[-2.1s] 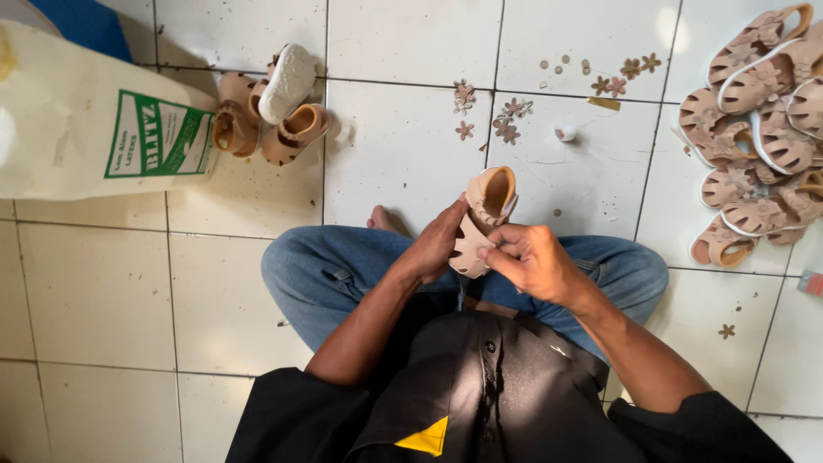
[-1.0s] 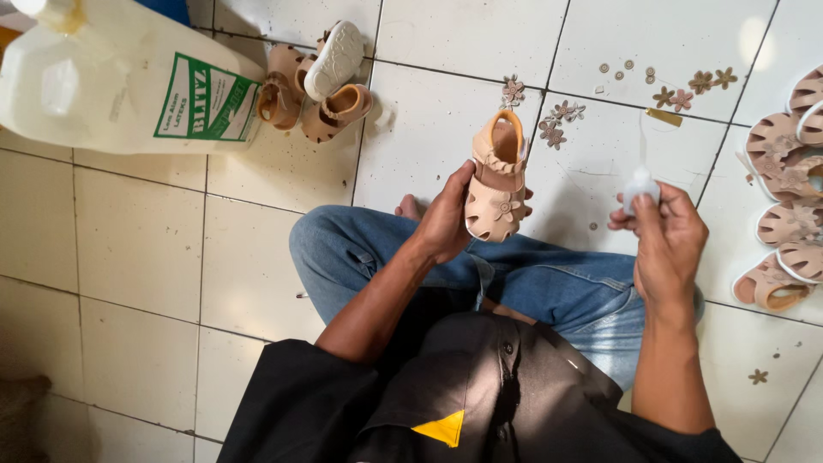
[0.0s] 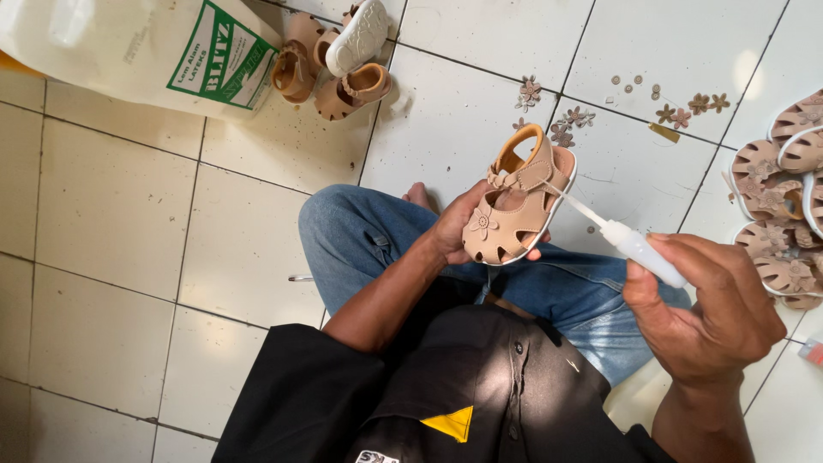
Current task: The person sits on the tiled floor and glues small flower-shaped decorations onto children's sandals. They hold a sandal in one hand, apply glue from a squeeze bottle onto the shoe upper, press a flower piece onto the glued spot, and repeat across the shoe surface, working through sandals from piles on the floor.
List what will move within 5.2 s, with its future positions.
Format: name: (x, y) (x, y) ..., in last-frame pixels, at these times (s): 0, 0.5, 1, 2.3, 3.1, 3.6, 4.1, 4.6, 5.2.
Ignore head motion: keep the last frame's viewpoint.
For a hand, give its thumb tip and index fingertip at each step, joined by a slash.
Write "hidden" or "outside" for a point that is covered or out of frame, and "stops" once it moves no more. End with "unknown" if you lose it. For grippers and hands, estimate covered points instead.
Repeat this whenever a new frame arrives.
beige child's sandal with white sole: (518, 197) (520, 202) (520, 204) (519, 207) (496, 206) (481, 201) (482, 204) (485, 204) (509, 215)
small white glue squeeze bottle: (640, 252) (637, 256) (637, 256) (635, 258) (661, 183) (623, 142) (616, 141) stops
small beige flower decoration: (519, 125) (519, 125) (519, 125) (519, 125) (519, 125) (519, 125) (519, 125) (532, 151) (553, 196)
left hand: (493, 175)/(540, 183) (495, 180)/(544, 190) (494, 181)/(543, 193) (495, 183)/(543, 198) (478, 181)/(521, 202) (463, 176)/(505, 194) (463, 178)/(507, 199) (468, 182)/(510, 200) (489, 187)/(535, 204)
right hand: (633, 259)/(660, 246) (631, 261)/(656, 247) (632, 263)/(655, 250) (630, 263)/(654, 252) (647, 179)/(658, 175) (611, 133)/(630, 129) (572, 167)/(576, 166) (515, 111)/(524, 101) (577, 195)/(573, 183)

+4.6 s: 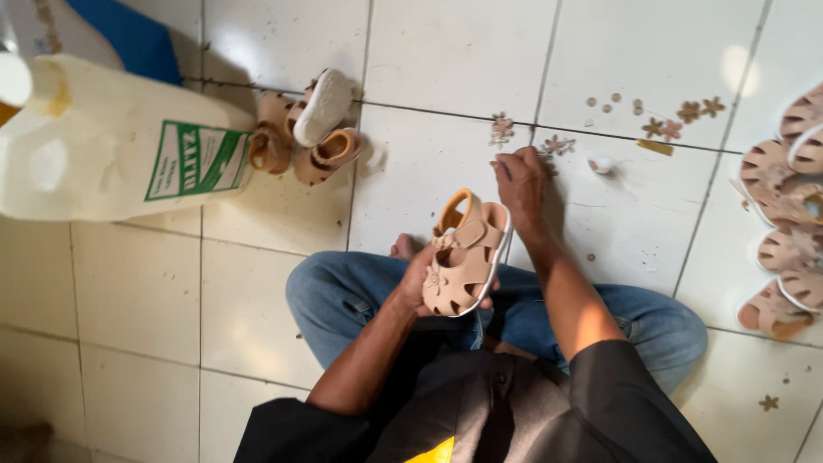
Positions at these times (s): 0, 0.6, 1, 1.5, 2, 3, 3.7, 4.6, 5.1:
beige child's sandal with white sole: (465, 253) (489, 264) (490, 269) (492, 272) (493, 274) (500, 289) (491, 320) (508, 262) (466, 285)
small beige flower decoration: (509, 195) (525, 248) (506, 259) (506, 258) (510, 261) (528, 277) (528, 314) hidden hidden
left hand: (445, 234)/(491, 246) (465, 238)/(513, 251) (467, 242)/(517, 255) (476, 252)/(516, 256) (478, 255)/(517, 265) (484, 261)/(514, 274) (501, 278)/(520, 294) (483, 221)/(523, 226) (479, 233)/(493, 264)
right hand: (486, 152)/(493, 140) (542, 253)/(537, 240) (513, 264)/(520, 255) (516, 262)/(524, 257) (515, 261)/(527, 256) (557, 287)/(554, 252) (525, 340)/(523, 315) (546, 278)/(546, 272) (504, 310)/(500, 292)

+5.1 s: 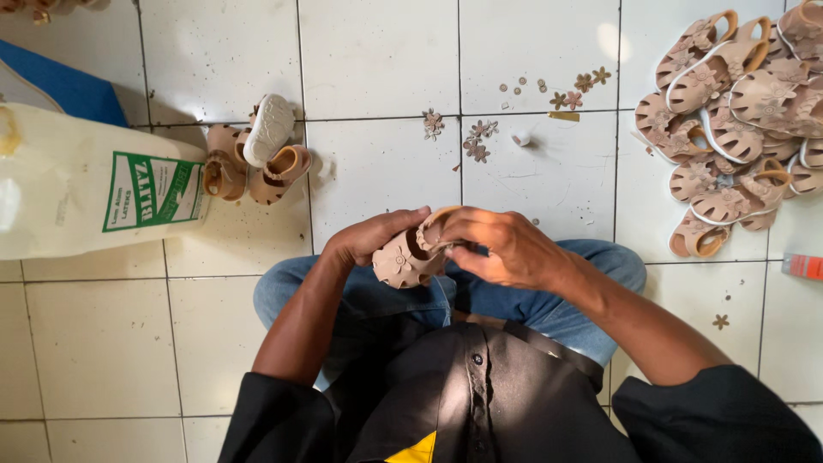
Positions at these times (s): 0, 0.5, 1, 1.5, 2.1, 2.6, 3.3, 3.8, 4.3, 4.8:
beige child's sandal with white sole: (418, 251) (413, 171) (423, 158) (415, 175) (412, 176) (409, 179) stops
small white glue squeeze bottle: (523, 140) (524, 136) (557, 171) (566, 231) (545, 232) (541, 233) (541, 235) (539, 234) (532, 234) (533, 238)
left hand: (422, 206)/(444, 236) (382, 150)/(433, 153) (398, 173)/(419, 147) (405, 209)/(395, 156) (402, 211)/(389, 158) (401, 213)/(387, 159) stops
right hand: (450, 258)/(443, 241) (497, 131)/(526, 107) (554, 170)/(548, 159) (560, 237)/(575, 223) (531, 240)/(547, 228) (530, 246)/(543, 232) (532, 246)/(545, 230) (530, 244)/(543, 230) (524, 245)/(537, 227) (523, 246)/(538, 232)

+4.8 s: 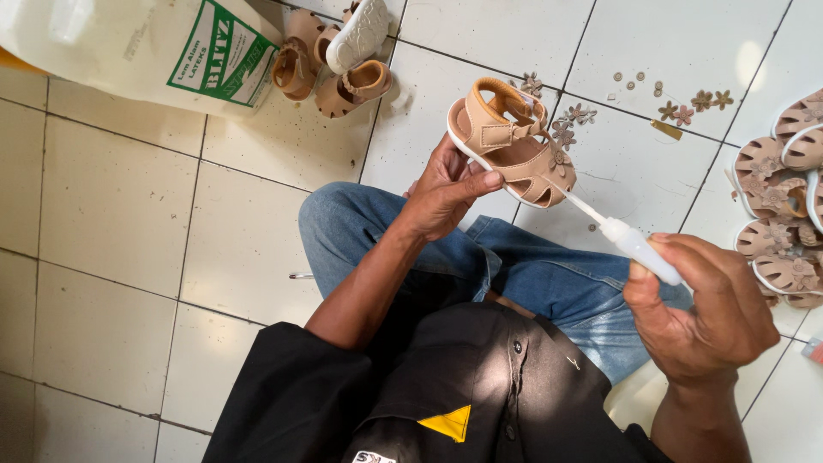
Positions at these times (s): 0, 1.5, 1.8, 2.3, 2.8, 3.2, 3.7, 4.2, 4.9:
beige child's sandal with white sole: (511, 144) (499, 135) (497, 137) (512, 132) (504, 142) (501, 154) (487, 148) (500, 150) (498, 160)
small white glue squeeze bottle: (639, 250) (615, 152) stops
small beige flower decoration: (568, 139) (568, 139) (568, 139) (568, 139) (568, 139) (568, 139) (564, 133) (584, 182) (527, 186)
left hand: (496, 177)/(490, 112) (490, 159)/(492, 127) (488, 158)/(488, 126) (501, 152)/(501, 119) (492, 166)/(493, 130) (489, 178)/(490, 133) (476, 169)/(478, 128) (488, 178)/(487, 136) (495, 192)/(484, 133)
right hand: (635, 256)/(660, 247) (616, 149)/(634, 135) (681, 111)/(693, 100) (682, 94)/(683, 96) (766, 153)/(744, 142) (586, 179)/(582, 174) (570, 129)/(579, 126) (603, 192)/(603, 183) (537, 187)/(543, 191)

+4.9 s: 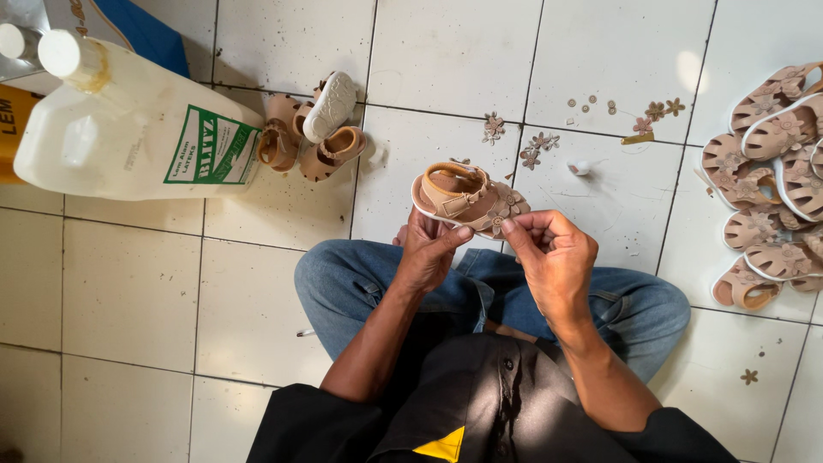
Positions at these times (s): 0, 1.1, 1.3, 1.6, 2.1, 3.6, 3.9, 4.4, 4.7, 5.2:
beige child's sandal with white sole: (468, 201) (484, 201) (500, 203) (508, 203) (521, 217) (507, 206) (503, 207) (501, 202) (464, 197) (457, 183)
small beige flower decoration: (499, 220) (496, 224) (497, 230) (492, 237) hidden (502, 223) (506, 235) (503, 236) (448, 223) (439, 206)
left hand: (470, 231)/(452, 178) (466, 217)/(469, 180) (473, 200)/(488, 177) (477, 192)/(495, 183) (497, 202)/(508, 190) (468, 197)/(497, 191) (471, 205)/(481, 176) (475, 207)/(473, 173) (437, 193)/(474, 184) (430, 178)/(473, 166)
right hand: (506, 221)/(513, 224) (545, 214)/(552, 206) (532, 220)/(537, 183) (504, 242)/(502, 226) (499, 250)/(504, 246) (536, 249)/(540, 228) (517, 246)/(527, 239) (515, 238)/(523, 240) (554, 217)/(563, 217) (555, 163)/(594, 142)

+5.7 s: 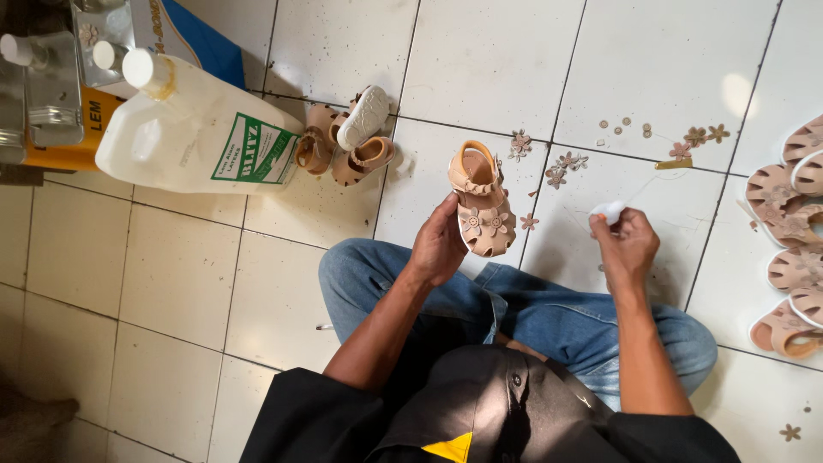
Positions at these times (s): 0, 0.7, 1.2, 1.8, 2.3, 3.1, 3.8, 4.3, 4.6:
beige child's sandal with white sole: (481, 199) (487, 207) (480, 203) (495, 204) (493, 219) (497, 218) (441, 208) (468, 212) (468, 213)
small beige flower decoration: (471, 221) (474, 227) (495, 226) (530, 220) hidden hidden (570, 232) stops
left hand: (452, 196)/(487, 186) (455, 204)/(491, 196) (456, 213)/(470, 184) (491, 228)/(475, 184) (504, 250)/(471, 204) (510, 244)/(474, 200) (445, 228)/(422, 194) (451, 229)/(451, 199) (449, 230)/(449, 202)
right hand: (592, 211)/(604, 207) (611, 225)/(618, 214) (589, 193)/(609, 195) (518, 246)/(550, 226) (534, 235)/(544, 233) (532, 233)/(543, 219) (567, 218)/(568, 218) (574, 221)/(574, 218) (581, 224)/(587, 224)

